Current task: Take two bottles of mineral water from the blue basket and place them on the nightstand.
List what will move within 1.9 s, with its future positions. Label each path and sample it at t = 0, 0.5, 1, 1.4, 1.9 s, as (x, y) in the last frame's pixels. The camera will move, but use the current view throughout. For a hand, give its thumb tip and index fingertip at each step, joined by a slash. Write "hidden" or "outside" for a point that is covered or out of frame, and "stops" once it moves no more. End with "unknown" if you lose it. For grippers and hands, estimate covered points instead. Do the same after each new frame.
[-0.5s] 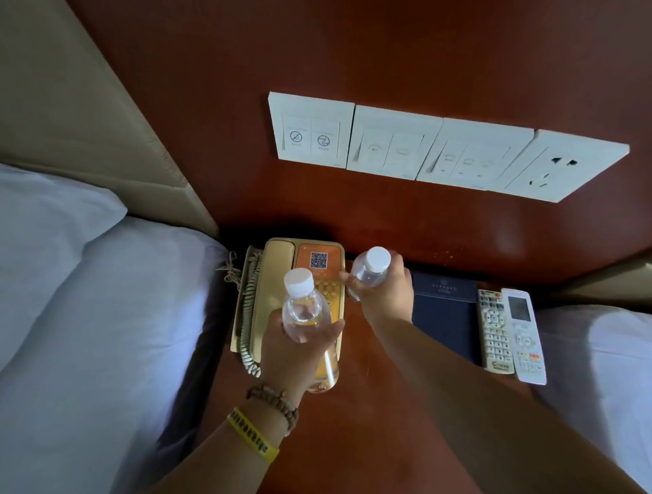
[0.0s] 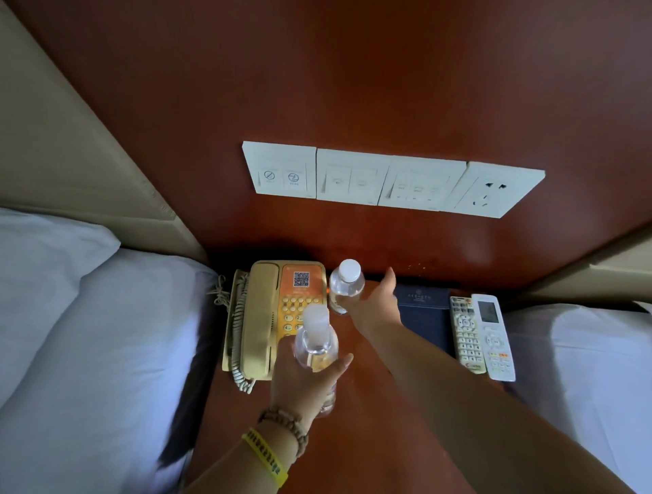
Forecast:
clear water bottle with white cap: (317, 354) (371, 339) (383, 293) (380, 287) (377, 291)
left hand: (350, 360)/(318, 344) (386, 366)/(369, 336) (339, 320)/(316, 277) (355, 271)/(344, 253) (357, 275)/(345, 262)
right hand: (336, 289)/(385, 267) (375, 324)/(383, 312) (385, 294)/(391, 274) (380, 284)/(385, 265) (383, 287)/(385, 268)

